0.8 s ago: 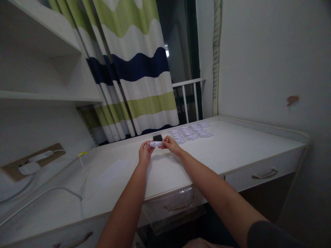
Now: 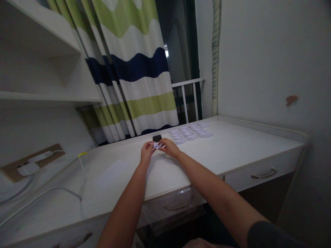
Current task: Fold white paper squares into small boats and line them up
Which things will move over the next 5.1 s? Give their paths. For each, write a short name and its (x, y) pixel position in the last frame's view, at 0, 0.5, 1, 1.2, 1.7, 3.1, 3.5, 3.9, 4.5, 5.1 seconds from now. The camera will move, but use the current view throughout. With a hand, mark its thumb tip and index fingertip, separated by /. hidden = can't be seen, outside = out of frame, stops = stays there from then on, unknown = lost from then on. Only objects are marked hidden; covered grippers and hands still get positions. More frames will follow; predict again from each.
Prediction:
left hand: (153, 143)/(152, 143) (158, 146)/(156, 145) (159, 150)/(158, 148) (159, 150)/(159, 149) (159, 150)/(159, 149) (158, 151)/(158, 151) (158, 151)/(158, 151) (158, 150)/(157, 146) (161, 151)/(159, 147) (162, 151)/(159, 150)
right hand: (159, 149)/(158, 146) (159, 147)/(159, 146) (160, 148)/(160, 147) (161, 150)/(160, 148) (160, 150)/(160, 148) (162, 151)/(161, 150) (163, 151)/(162, 149) (162, 149)/(163, 145) (162, 151)/(161, 150) (161, 152)/(161, 152)

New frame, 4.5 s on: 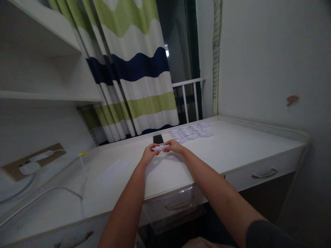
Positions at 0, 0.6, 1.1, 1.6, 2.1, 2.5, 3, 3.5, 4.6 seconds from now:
left hand: (161, 150)/(159, 146) (162, 150)/(160, 149) (161, 149)/(159, 149) (158, 146)/(158, 147) (154, 143)/(155, 145) (152, 143)/(153, 143) (151, 142)/(153, 143) (157, 145)/(159, 145) (161, 148)/(160, 145)

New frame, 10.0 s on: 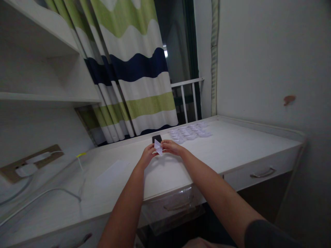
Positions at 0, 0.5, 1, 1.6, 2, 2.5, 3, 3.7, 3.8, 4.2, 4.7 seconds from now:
white paper boat: (158, 147) (158, 147) (157, 147) (156, 144) (157, 144) (165, 133) (184, 123) (203, 120) (204, 121) (208, 122) (208, 125)
left hand: (157, 149)/(159, 145) (157, 148)/(157, 145) (156, 147)/(155, 143) (150, 143)/(151, 145) (151, 144)/(151, 145) (159, 134)/(159, 134) (178, 124)/(178, 123) (196, 121)/(198, 121) (198, 122)/(199, 121) (202, 124)/(204, 124) (201, 126)/(203, 127)
right hand: (160, 146)/(161, 145) (160, 146)/(162, 146) (160, 146)/(161, 145) (162, 141)/(164, 143) (163, 139)/(164, 141) (171, 131)/(172, 132) (190, 120)/(191, 120) (208, 118)/(208, 118) (210, 119)/(210, 118) (213, 121)/(214, 121) (212, 124)/(213, 123)

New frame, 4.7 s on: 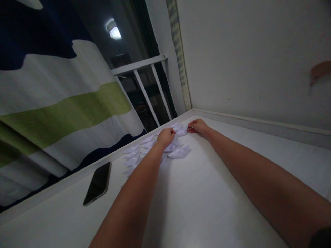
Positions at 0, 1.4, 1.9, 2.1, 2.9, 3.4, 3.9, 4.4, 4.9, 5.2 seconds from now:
white paper boat: (181, 131) (170, 133) hidden hidden hidden hidden hidden hidden hidden hidden
left hand: (172, 134)/(176, 134) (149, 144)/(151, 141) (98, 205)/(95, 207) (73, 241)/(68, 245) outside outside outside outside outside outside
right hand: (187, 127)/(188, 126) (176, 126)/(177, 128) (133, 165)/(132, 169) (116, 189)/(114, 195) (111, 213)/(111, 222) (109, 215)/(110, 225) (110, 215)/(112, 223) stops

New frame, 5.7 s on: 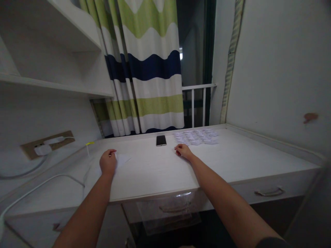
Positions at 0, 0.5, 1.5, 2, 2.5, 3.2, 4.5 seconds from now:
white paper square: (119, 161) (127, 162) (167, 144) (166, 144) (166, 148) (167, 147) (166, 152)
left hand: (112, 153)/(116, 150) (129, 149)/(129, 145) (161, 143)/(158, 134) (161, 148)/(161, 148) (161, 147)/(160, 147) (161, 146)/(159, 145) (161, 151)/(159, 140)
right hand: (175, 148)/(176, 151) (175, 149)/(176, 151) (172, 149)/(172, 147) (171, 147)/(174, 147) (171, 148)/(174, 146) (173, 147)/(173, 144) (172, 149)/(171, 145)

